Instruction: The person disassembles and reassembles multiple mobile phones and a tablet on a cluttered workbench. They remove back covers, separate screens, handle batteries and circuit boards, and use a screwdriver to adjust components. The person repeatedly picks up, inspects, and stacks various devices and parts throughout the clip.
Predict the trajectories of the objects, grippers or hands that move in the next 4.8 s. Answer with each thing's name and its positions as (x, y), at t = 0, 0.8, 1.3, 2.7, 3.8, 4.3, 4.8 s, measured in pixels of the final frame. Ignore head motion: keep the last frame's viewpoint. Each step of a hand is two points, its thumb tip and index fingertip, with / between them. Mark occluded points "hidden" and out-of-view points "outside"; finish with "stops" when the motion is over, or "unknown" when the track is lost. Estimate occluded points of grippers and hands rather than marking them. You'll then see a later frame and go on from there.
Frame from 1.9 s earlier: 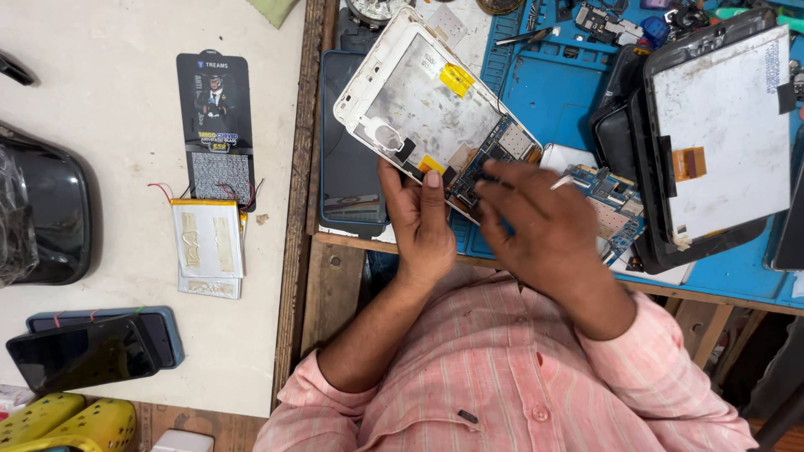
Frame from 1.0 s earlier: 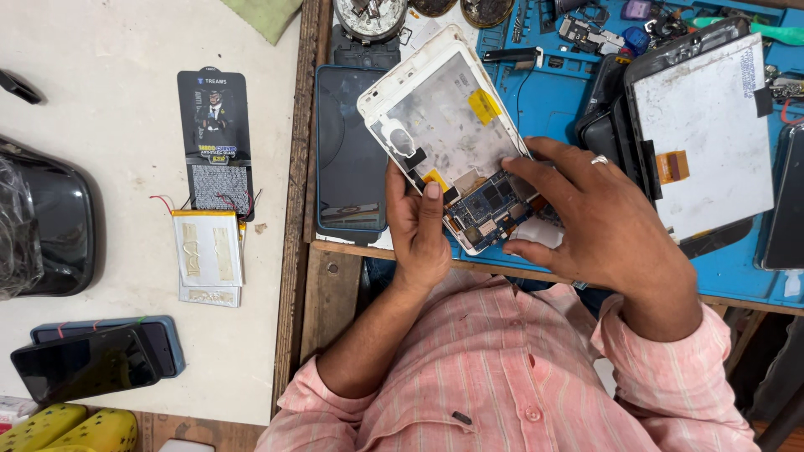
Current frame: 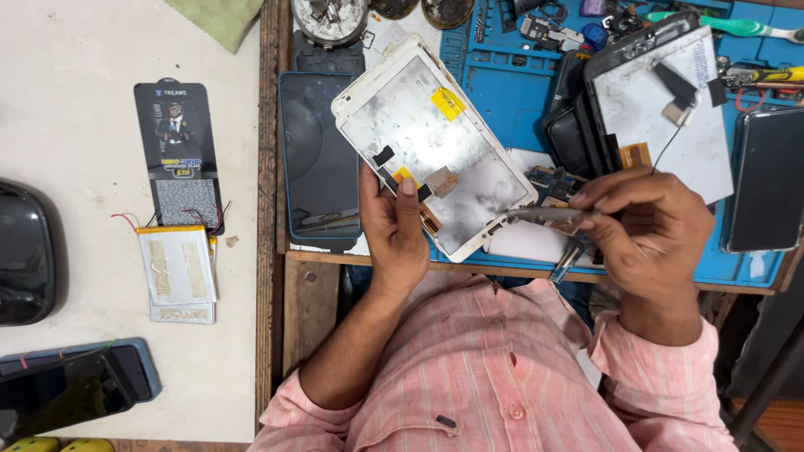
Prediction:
white tablet screen frame with yellow tape: (433, 151) (445, 141) (434, 141) (425, 145) (410, 150) stops
white tablet back cover: (421, 48) (476, 67) (460, 65) (461, 69) (400, 57) (403, 59) (396, 63)
dark blue circuit board with speaker wire: (553, 217) (490, 204) (487, 196) (483, 196) (600, 233) (551, 230) (617, 139)
blue circuit board with copper shield: (553, 186) (553, 186) (553, 186) (553, 186) (553, 186) (555, 204) (596, 164)
left hand: (407, 182)/(382, 142) (431, 191)/(449, 170) (453, 205)/(436, 196) (454, 207)/(438, 192) (421, 189)/(396, 158) (426, 190)/(412, 164) (420, 190)/(387, 154)
right hand: (585, 212)/(604, 207) (513, 178)/(507, 150) (554, 195)/(541, 183) (532, 200)/(527, 180) (649, 218)/(641, 199) (550, 231)/(563, 192) (627, 138)/(661, 130)

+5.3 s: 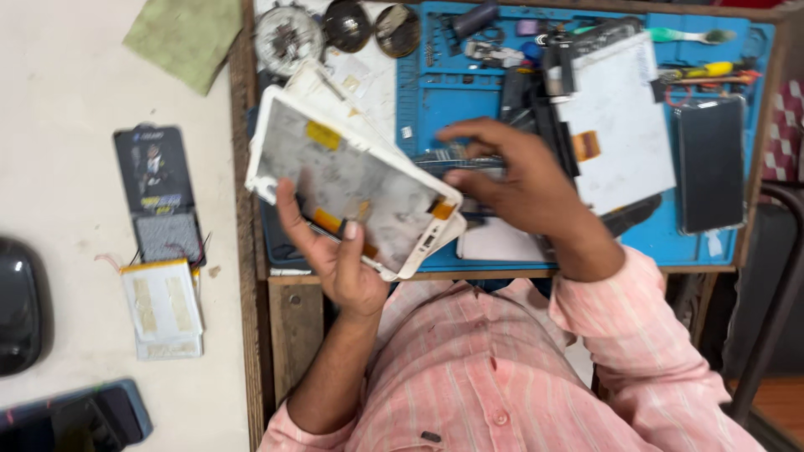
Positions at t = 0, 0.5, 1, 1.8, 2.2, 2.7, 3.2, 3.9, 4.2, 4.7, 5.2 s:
white tablet screen frame with yellow tape: (352, 185) (350, 191) (408, 213) (407, 196) (408, 197) (415, 186) (408, 180) (542, 137) (408, 184) (392, 190) (395, 180)
white tablet back cover: (324, 88) (323, 98) (439, 141) (433, 118) (435, 123) (426, 107) (413, 99) (413, 190) (379, 234) hidden hidden
dark blue circuit board with speaker wire: (452, 159) (419, 156) hidden hidden hidden hidden hidden hidden hidden hidden hidden
blue circuit board with copper shield: (446, 169) (427, 170) hidden hidden hidden hidden hidden hidden hidden hidden hidden
white-backed LCD panel with orange ribbon: (613, 123) (613, 123) (619, 110) (621, 135) (620, 154) (608, 151) (608, 151) (608, 151) (608, 151) (608, 151) (635, 123)
black touchscreen bezel: (597, 34) (597, 34) (605, 30) (583, 81) (556, 92) (556, 92) (556, 92) (556, 92) (556, 92) (556, 92) (585, 78)
left hand: (360, 228)/(283, 180) (362, 236)/(308, 193) (412, 259)/(394, 222) (412, 238)/(340, 185) (413, 237)/(347, 185) (418, 231)/(326, 186) (435, 248)/(321, 191) (416, 232)/(371, 188) (392, 246)/(363, 189) (394, 232)/(348, 178) (401, 228)/(356, 177)
right hand: (446, 182)/(442, 131) (559, 180)/(646, 101) (573, 193)/(647, 115) (583, 224)/(660, 134) (620, 172)/(666, 146) (554, 184)/(590, 157) (442, 272)/(453, 171) (598, 247)/(533, 151) (422, 273)/(449, 196) (555, 219)/(637, 125) (587, 228)/(652, 134)

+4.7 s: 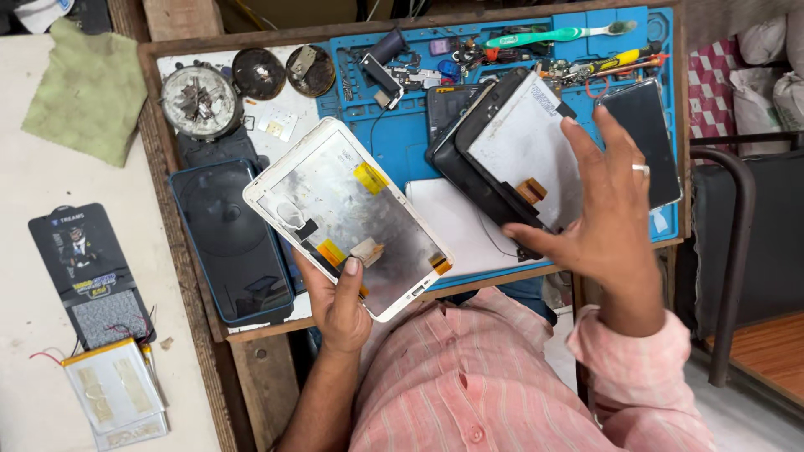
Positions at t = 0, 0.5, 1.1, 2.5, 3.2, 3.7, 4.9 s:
white tablet screen frame with yellow tape: (348, 220) (350, 210) (357, 215) (290, 169) (327, 135) (363, 152) (258, 288)
white tablet back cover: hidden hidden (363, 133) hidden hidden (409, 166) hidden
white-backed LCD panel with orange ribbon: (530, 148) (546, 138) (399, 190) (366, 231) (374, 192) hidden (253, 335)
black touchscreen bezel: (490, 110) (508, 95) (385, 216) (345, 213) (341, 164) (402, 186) (260, 319)
black tablet back cover: (471, 182) (471, 182) (471, 182) (610, 138) (351, 244) (377, 255) (237, 335)
teal circuit board with silver shields: hidden hidden hidden (496, 147) (495, 150) (497, 148) (345, 204)
left hand: (354, 262)/(303, 214) (361, 256)/(311, 211) (379, 256)/(332, 215) (364, 256)/(340, 234) (352, 279)/(329, 230) (369, 293)/(346, 240) (237, 351)/(261, 276)
right hand: (508, 227)/(564, 131) (534, 234)/(577, 139) (455, 268)/(448, 175) (598, 217)/(625, 116) (477, 200)/(523, 123) (484, 190)/(526, 124) (367, 230)/(370, 182)

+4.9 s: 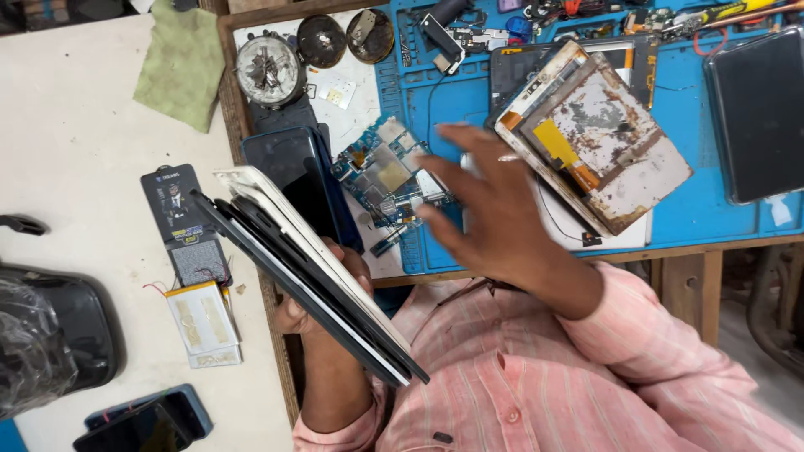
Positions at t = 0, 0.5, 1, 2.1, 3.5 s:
white tablet screen frame with yellow tape: (314, 251) (342, 113) (325, 79) (341, 99) (331, 111)
white tablet back cover: hidden (382, 133) (398, 124) (415, 136) (439, 128)
black touchscreen bezel: (320, 279) (377, 160) (391, 133) (406, 147) hidden
black tablet back cover: (295, 289) (343, 217) (330, 169) (345, 197) (386, 181)
rusty tablet chassis: (590, 136) (596, 143) (566, 140) (576, 147) (580, 142)
left hand: (298, 303)/(322, 241) (347, 251)/(320, 199) (337, 198)/(289, 122) (354, 219)/(303, 139) (499, 225)/(491, 144)
right hand: (423, 208)/(426, 160) (595, 205)/(656, 126) (559, 227)/(632, 133) (609, 200)/(671, 131) (775, 6)/outside

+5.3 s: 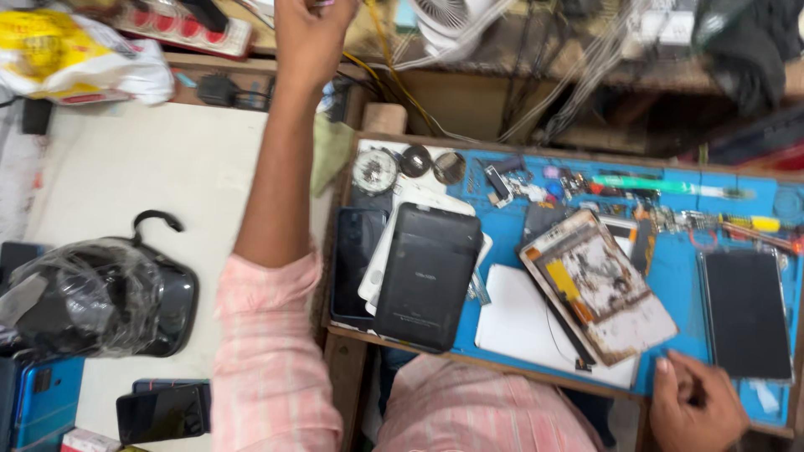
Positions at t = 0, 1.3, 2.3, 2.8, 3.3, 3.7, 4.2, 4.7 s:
rusty tablet chassis: (597, 285) (597, 285) (594, 289) (617, 324) (697, 351) (700, 352) (701, 355) (659, 340)
opened phone with exposed battery: (603, 229) (603, 229) (603, 229) (594, 256) (575, 315) (582, 276) (590, 296) (587, 268)
thin white stick: hidden (474, 187) (423, 179) (397, 175) stops
right hand: (665, 364)/(674, 363) (669, 363)/(683, 356) (587, 350)/(646, 287) (603, 377)/(672, 332) (653, 397)/(756, 373) (656, 401)/(759, 376) (659, 408)/(764, 382) (625, 387)/(720, 357)

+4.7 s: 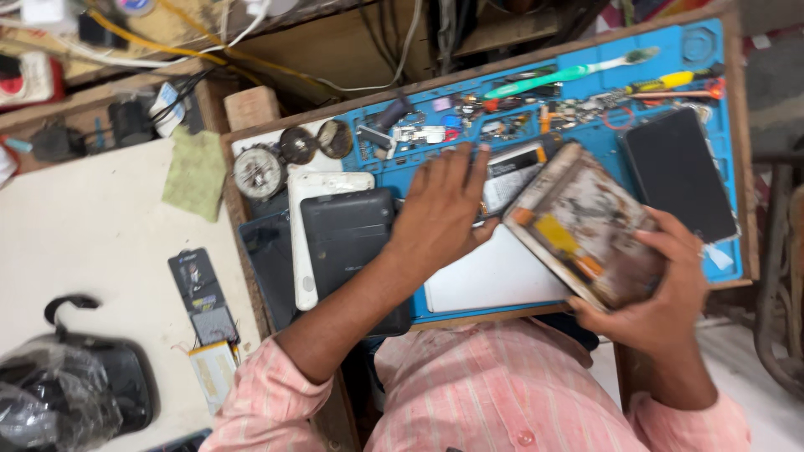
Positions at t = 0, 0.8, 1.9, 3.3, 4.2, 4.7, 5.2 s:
rusty tablet chassis: (588, 230) (519, 198) stops
opened phone with exposed battery: (505, 178) (557, 151) stops
black smartphone in clear case: (681, 173) (681, 173) (726, 202) (679, 197) stops
yellow and black screwdriver: (666, 82) (666, 82) (666, 82) (666, 82) (677, 74) (694, 65) (657, 99)
left hand: (496, 224)/(479, 146) (461, 253)/(441, 172) (464, 251)/(452, 180) (433, 259)/(413, 203) (444, 255)/(426, 201) (462, 260)/(446, 208) (465, 262)/(453, 213)
right hand: (567, 292)/(644, 230) (640, 221)/(741, 169) (698, 246)/(793, 212) (716, 104)/(715, 102) (651, 112)/(644, 96) (580, 114)/(580, 85) (677, 83)/(694, 71)

